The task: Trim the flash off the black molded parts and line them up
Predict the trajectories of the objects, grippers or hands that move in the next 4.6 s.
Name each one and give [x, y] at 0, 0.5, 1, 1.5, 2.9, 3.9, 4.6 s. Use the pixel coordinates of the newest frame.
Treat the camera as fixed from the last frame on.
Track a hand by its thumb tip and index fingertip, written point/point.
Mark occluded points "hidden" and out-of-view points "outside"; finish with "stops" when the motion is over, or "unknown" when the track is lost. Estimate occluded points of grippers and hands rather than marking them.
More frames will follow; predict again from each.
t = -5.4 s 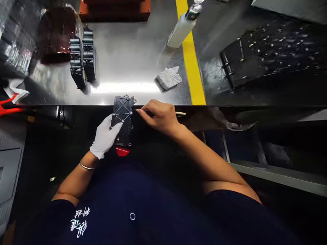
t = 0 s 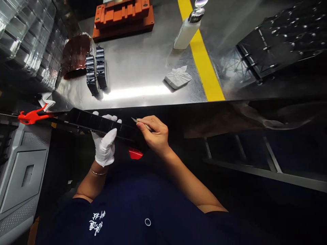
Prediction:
black molded plastic part: [102, 126] [116, 122] [125, 144] [120, 151] [125, 136] [132, 141] [135, 151]
slim metal trimming knife: [144, 125] [142, 144] [156, 113] [167, 115] [157, 125] [168, 134] [164, 134]
left hand: [116, 129]/[99, 114] [118, 119]/[116, 112] [126, 141]/[130, 129] [119, 146]/[130, 140] [131, 144]/[120, 127] [135, 155]/[124, 132] [126, 152]/[128, 140]
right hand: [138, 123]/[135, 122] [136, 144]/[133, 143] [146, 112]/[145, 113] [150, 130]/[149, 127] [146, 128]/[148, 127] [142, 146]/[158, 142] [149, 135]/[154, 141]

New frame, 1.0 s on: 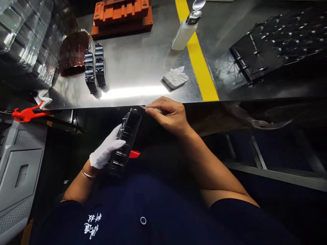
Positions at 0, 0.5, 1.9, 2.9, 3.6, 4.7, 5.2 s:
black molded plastic part: [125, 142] [120, 149] [124, 134] [131, 138] [135, 148] [129, 148] [129, 148]
slim metal trimming knife: [156, 111] [167, 113] [157, 123] [167, 131] [164, 132] [158, 132] [158, 136]
left hand: [126, 139]/[130, 127] [119, 144]/[130, 137] [130, 142]/[119, 125] [134, 153]/[123, 130] [125, 150]/[128, 138] [126, 148]/[130, 136] [126, 152]/[130, 140]
right hand: [146, 110]/[144, 110] [150, 127]/[148, 124] [146, 125]/[148, 124] [142, 144]/[157, 140] [149, 133]/[154, 139] [142, 156]/[151, 141] [144, 164]/[152, 147]

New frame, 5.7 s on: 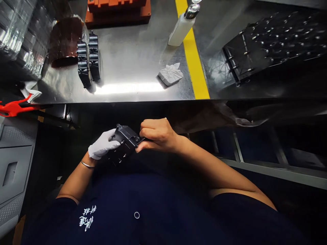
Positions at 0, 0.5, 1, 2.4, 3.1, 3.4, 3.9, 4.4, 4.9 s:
black molded plastic part: [123, 143] [120, 140] [117, 130] [114, 129] [109, 129] [112, 130] [113, 129] [121, 143] [113, 118]
slim metal trimming knife: [148, 136] [152, 135] [142, 130] [139, 126] [139, 144] [139, 146] [139, 140] [158, 127] [147, 127]
left hand: [120, 143]/[125, 134] [119, 142]/[121, 128] [107, 123]/[100, 113] [111, 127]/[115, 125] [112, 138]/[115, 123] [115, 136]/[118, 124] [115, 131]/[117, 125] [121, 137]/[132, 143] [101, 123]/[114, 122]
right hand: [135, 152]/[146, 139] [142, 152]/[147, 142] [132, 132]/[144, 137] [135, 124]/[131, 124] [135, 149]/[133, 147] [129, 158]/[140, 149] [127, 149]/[141, 144] [148, 136]/[140, 120] [134, 122]/[133, 117]

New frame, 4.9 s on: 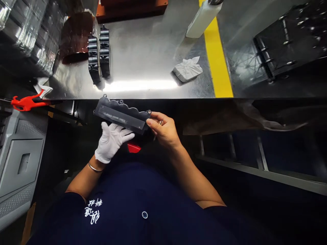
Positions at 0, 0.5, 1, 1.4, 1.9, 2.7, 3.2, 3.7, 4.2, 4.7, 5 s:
black molded plastic part: [123, 116] [119, 126] [117, 128] [119, 130] [121, 130] [127, 139] [115, 127] [116, 127] [119, 129] stops
slim metal trimming knife: [158, 127] [154, 130] [149, 129] [143, 139] [147, 130] [163, 122] [148, 118] [140, 125] [144, 129] stops
left hand: [110, 120]/[124, 120] [125, 125]/[127, 118] [120, 138]/[122, 125] [124, 142]/[127, 134] [126, 134]/[127, 122] [122, 133]/[127, 130] [112, 126]/[118, 116] [114, 128]/[119, 118] [115, 128]/[121, 118] [119, 128]/[124, 118] [120, 129]/[126, 120]
right hand: [145, 120]/[143, 115] [141, 122]/[140, 125] [140, 130]/[143, 127] [138, 154]/[142, 144] [138, 140]/[146, 134] [146, 132]/[152, 135] [147, 116]/[144, 127] [135, 126]/[131, 129] [143, 131]/[138, 132] [142, 131]/[137, 134] [142, 127]/[137, 129]

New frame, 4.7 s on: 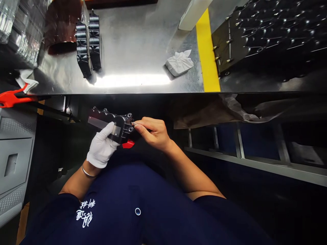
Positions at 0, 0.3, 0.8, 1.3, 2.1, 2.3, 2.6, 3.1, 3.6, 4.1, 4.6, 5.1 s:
black molded plastic part: [111, 125] [111, 126] [107, 128] [99, 124] [102, 124] [103, 123] [101, 123] [109, 126] [115, 128] [117, 129] [100, 118] [96, 117]
slim metal trimming knife: [137, 124] [137, 122] [139, 112] [134, 130] [134, 122] [142, 116] [149, 129] [158, 131] [158, 122] [156, 123] [185, 68] [154, 113]
white cloth-wrapped pad: [179, 63] [179, 63] [179, 63] [179, 63] [179, 63] [179, 63] [179, 63] [179, 63] [179, 63] [179, 63] [177, 63] [123, 118]
left hand: [112, 123]/[117, 113] [113, 124]/[119, 115] [106, 127]/[109, 120] [114, 127]/[104, 113] [114, 126]/[111, 119] [115, 126]/[114, 124] [117, 129]/[116, 126] [121, 130]/[121, 129] [122, 130]/[125, 130] [124, 130]/[127, 133] [110, 118]/[113, 116] [113, 117]/[115, 120]
right hand: [135, 126]/[130, 129] [134, 122]/[130, 124] [136, 110]/[132, 117] [131, 128]/[138, 140] [131, 121]/[131, 123] [138, 118]/[136, 117] [132, 124]/[132, 127] [138, 147]/[146, 149] [133, 143]/[145, 133] [133, 148]/[150, 139] [168, 72]/[183, 57] [130, 124]/[124, 112]

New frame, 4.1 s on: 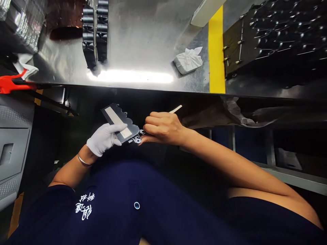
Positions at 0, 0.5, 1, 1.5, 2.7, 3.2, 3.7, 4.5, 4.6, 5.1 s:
black molded plastic part: [121, 124] [104, 111] [100, 109] [108, 113] [132, 122] [129, 138] [130, 145] [128, 134] stops
slim metal trimming knife: [161, 120] [194, 65] [160, 109] [192, 64] [154, 113] [149, 126] [146, 126] stops
white cloth-wrapped pad: [188, 61] [187, 59] [129, 112] [187, 53] [188, 57] stops
left hand: [127, 125]/[130, 128] [114, 112]/[117, 110] [117, 110]/[119, 114] [113, 112]/[116, 105] [123, 110]/[126, 119] [131, 120]/[125, 131] [135, 129]/[126, 137] [124, 119]/[119, 128] [126, 119]/[119, 129] [126, 117]/[118, 129]
right hand: [136, 143]/[153, 135] [177, 68]/[194, 54] [134, 119]/[129, 107] [173, 68]/[197, 45] [143, 111]/[143, 114] [139, 128]/[135, 130] [136, 128]/[136, 129] [137, 123]/[134, 131] [137, 124]/[136, 132] [143, 125]/[140, 134]

